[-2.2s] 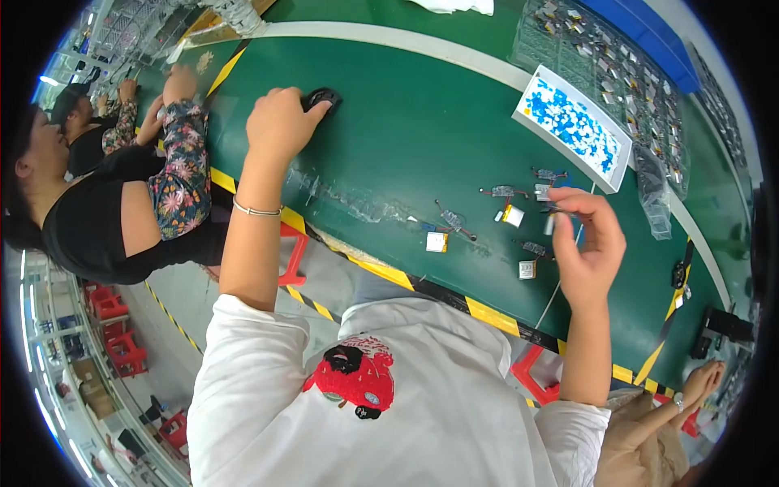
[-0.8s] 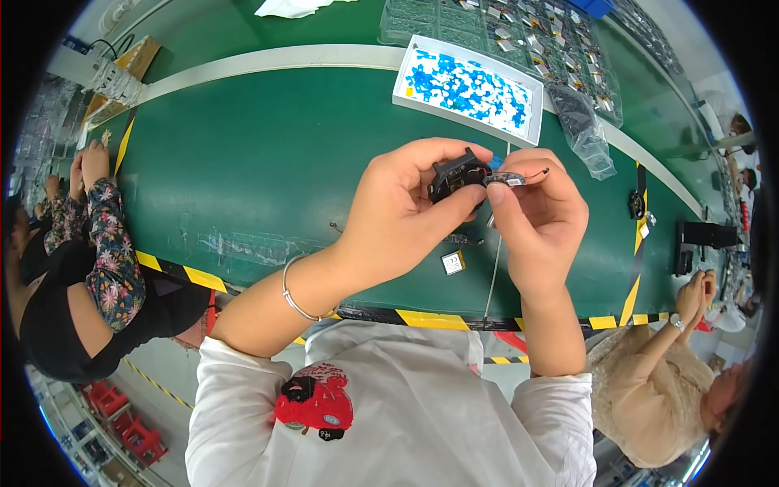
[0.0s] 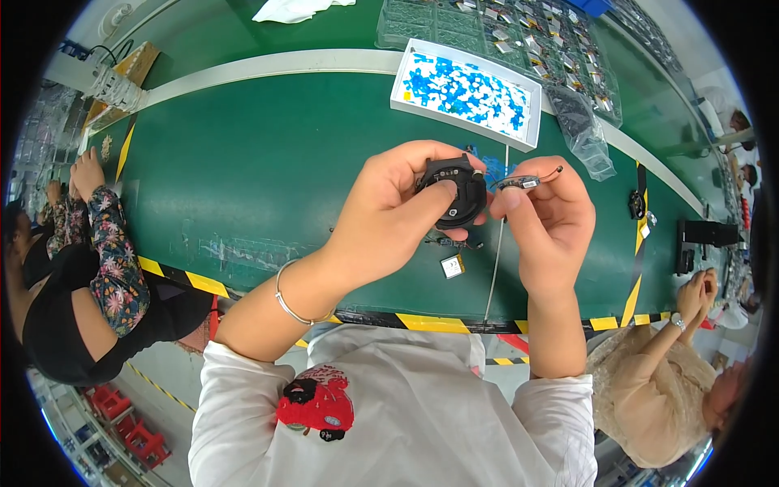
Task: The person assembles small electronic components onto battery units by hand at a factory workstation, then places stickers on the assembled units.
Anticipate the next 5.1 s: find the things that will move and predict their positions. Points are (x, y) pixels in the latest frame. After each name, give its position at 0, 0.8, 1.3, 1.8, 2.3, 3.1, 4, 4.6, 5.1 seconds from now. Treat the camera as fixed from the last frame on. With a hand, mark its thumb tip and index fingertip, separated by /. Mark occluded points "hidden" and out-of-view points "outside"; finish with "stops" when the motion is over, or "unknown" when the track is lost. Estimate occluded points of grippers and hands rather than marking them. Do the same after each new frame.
black round watch case: (453, 192) (455, 192) (447, 196) (447, 203) (447, 209) (443, 215) (435, 197) (439, 210) (417, 191)
battery with wired circuit board: (517, 184) (502, 191) (496, 198) (499, 187) (496, 193) (490, 174) (444, 156) (450, 164) (427, 151)
left hand: (455, 185)/(476, 166) (466, 196)/(482, 167) (460, 190)/(472, 179) (455, 187)/(475, 181) (450, 195)/(473, 188) (450, 183)/(470, 185) (461, 169)/(465, 166) (462, 185)/(465, 176) (447, 157)/(448, 156)
right hand: (505, 193)/(507, 182) (483, 203)/(495, 197) (477, 211)/(492, 208) (484, 198)/(500, 198) (483, 210)/(494, 195) (502, 194)/(489, 170) (482, 186)/(485, 175) (485, 188)/(486, 178) (497, 191)/(489, 181)

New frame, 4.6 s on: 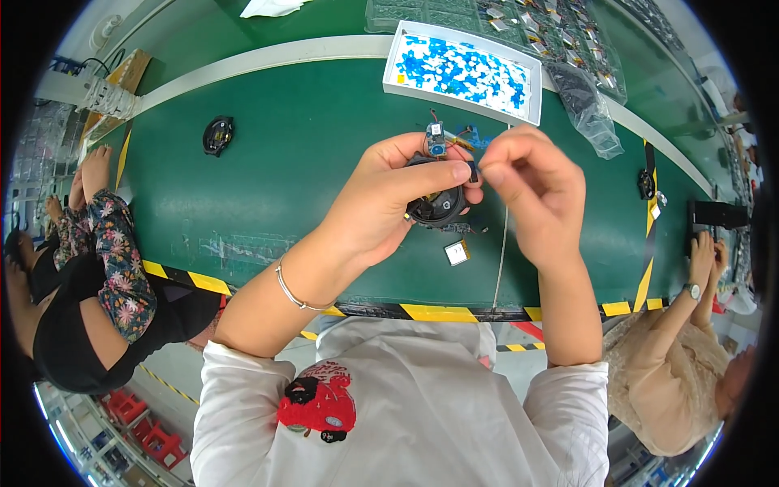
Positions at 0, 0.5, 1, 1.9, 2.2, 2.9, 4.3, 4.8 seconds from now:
black round watch case: (435, 194) (408, 174) (450, 179) (467, 189) (468, 188) (473, 190) (669, 218) hidden
battery with wired circuit board: (443, 144) (416, 131) (459, 131) (473, 141) (482, 143) (480, 135) (671, 194) hidden
battery with wired circuit board: hidden (417, 205) hidden hidden hidden hidden (475, 167) (461, 167)
left hand: (460, 166)/(463, 156) (442, 137)/(443, 137) (453, 154)/(468, 140) (457, 194)/(472, 148) (463, 204)/(473, 152) (428, 168)/(467, 136) (307, 140)/(314, 124) (215, 142)/(204, 128)
right hand: (484, 168)/(485, 158) (499, 172)/(489, 161) (494, 166)/(499, 154) (494, 182)/(499, 170) (495, 182)/(511, 178) (480, 194)/(483, 168) (485, 175)/(474, 151) (467, 182)/(469, 165)

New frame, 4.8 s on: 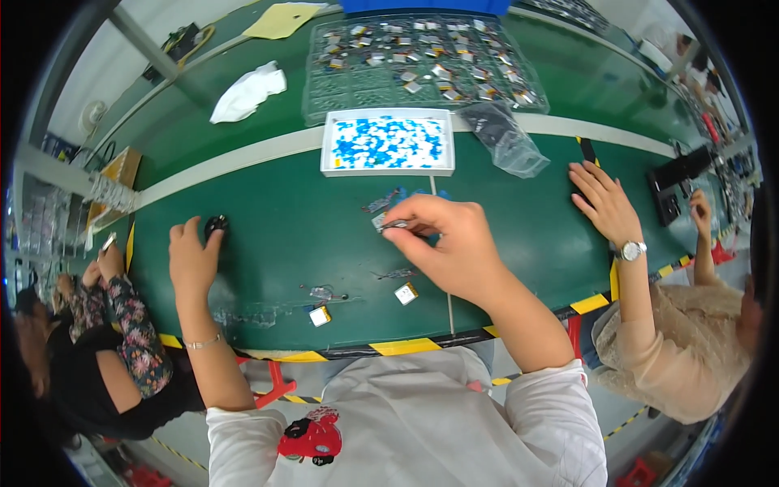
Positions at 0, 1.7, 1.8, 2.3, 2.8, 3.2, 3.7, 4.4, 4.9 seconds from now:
black round watch case: (217, 228) (363, 232) (360, 233) (350, 234) (356, 237) (357, 239) (358, 236) (356, 237) (358, 244)
battery with wired circuit board: (389, 224) (417, 232) (416, 235) (407, 234) (407, 237) (406, 238) (410, 227) (406, 222) (376, 206)
left hand: (209, 232)/(198, 221) (385, 230)/(392, 202) (384, 228)/(390, 203) (373, 219)/(385, 210) (374, 225)/(388, 209) (371, 227)/(385, 211) (361, 221)/(393, 211) (374, 219)/(386, 209) (383, 215)/(392, 217)
right hand: (392, 235)/(390, 221) (401, 229)/(411, 217) (400, 229)/(411, 220) (392, 232)/(401, 222) (393, 234)/(400, 222) (390, 237)/(397, 224) (399, 206)/(401, 208) (425, 214)/(418, 202) (407, 225)/(395, 210)

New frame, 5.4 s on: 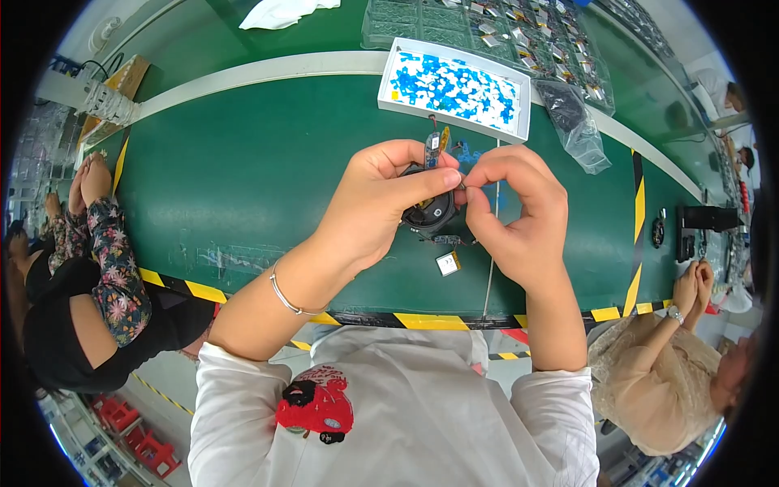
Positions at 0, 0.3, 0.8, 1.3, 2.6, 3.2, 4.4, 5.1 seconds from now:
black round watch case: (427, 202) (422, 198) (409, 184) (422, 207) (458, 196) (451, 192) (670, 218) (676, 240)
battery with wired circuit board: (438, 151) (441, 153) (418, 134) (434, 153) (487, 156) (475, 145) hidden (682, 224)
left hand: (448, 168)/(450, 163) (454, 183)/(452, 180) (439, 147)/(433, 153) (450, 162)/(450, 169) (454, 204)/(470, 158) (429, 163)/(460, 150) (452, 60)/(441, 60) (465, 24)/(466, 20)
right hand: (474, 191)/(476, 181) (503, 176)/(501, 167) (498, 181)/(490, 173) (459, 197)/(470, 186) (483, 187)/(486, 180) (491, 183)/(487, 173) (642, 199)/(645, 198) (572, 140)/(579, 139)

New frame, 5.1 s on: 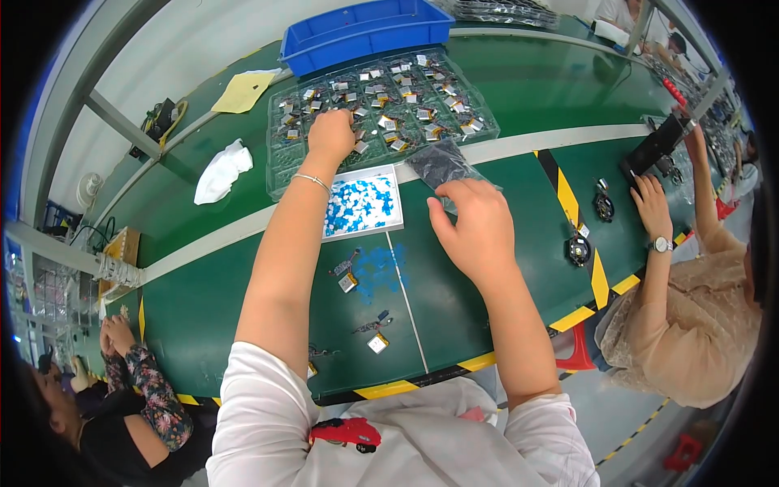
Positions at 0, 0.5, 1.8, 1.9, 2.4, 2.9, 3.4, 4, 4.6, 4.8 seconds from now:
battery with wired circuit board: (359, 144) (365, 137) (372, 277) (375, 278) (320, 290) (279, 282) stops
battery with wired circuit board: hidden hidden hidden hidden hidden hidden (366, 138) (369, 239) (359, 279) (360, 279)
left hand: (348, 133)/(349, 129) (350, 132)/(361, 126) (363, 256)/(379, 256) (364, 257)/(381, 255) (313, 286)/(317, 281) (275, 236)/(263, 231) (355, 134)/(363, 128) (355, 237)/(374, 223) (346, 270)/(364, 262) (350, 274)/(367, 269)
right hand: (437, 200)/(445, 194) (424, 200)/(423, 190) (385, 244)/(383, 239) (387, 246)/(385, 241) (406, 198)/(390, 190) (406, 212)/(400, 206) (389, 231)/(390, 229) (389, 228)/(383, 217) (382, 247)/(378, 238) (381, 256)/(374, 251)

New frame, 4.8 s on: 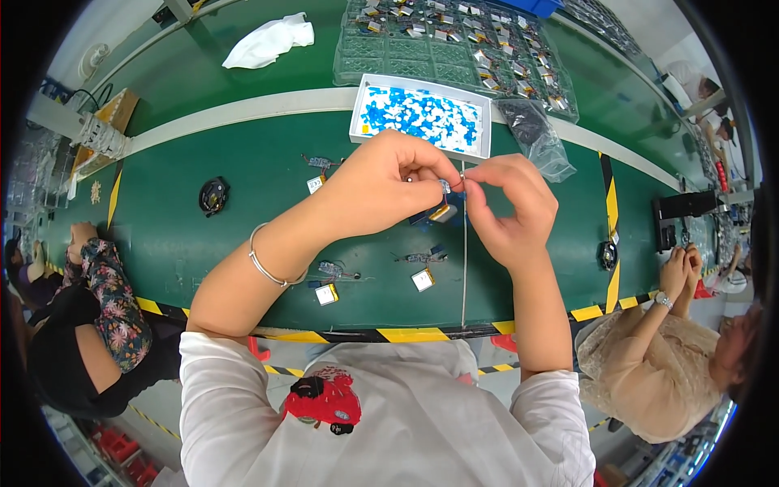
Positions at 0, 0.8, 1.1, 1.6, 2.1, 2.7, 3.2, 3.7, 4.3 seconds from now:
battery with wired circuit board: (443, 201) (433, 192) (430, 188) (433, 188) (440, 208) (479, 203) (451, 211) (448, 215) (457, 250)
black round watch case: (213, 196) (213, 196) (213, 196) (213, 196) (211, 194) (425, 187) (402, 207) (403, 208) (398, 235)
left hand: (434, 192)/(455, 193) (438, 197)/(448, 195) (428, 192)/(441, 188) (425, 195)/(413, 184) (225, 196)/(207, 179) (415, 184)/(413, 168) (413, 207)/(427, 180) (414, 212)/(425, 187) (423, 216)/(441, 215)
right hand: (474, 184)/(476, 176) (470, 183)/(473, 177) (490, 149)/(493, 140) (433, 200)/(439, 177) (455, 212)/(452, 198) (480, 197)/(484, 186) (448, 213)/(463, 205) (445, 218)/(458, 205) (450, 240)/(455, 226)

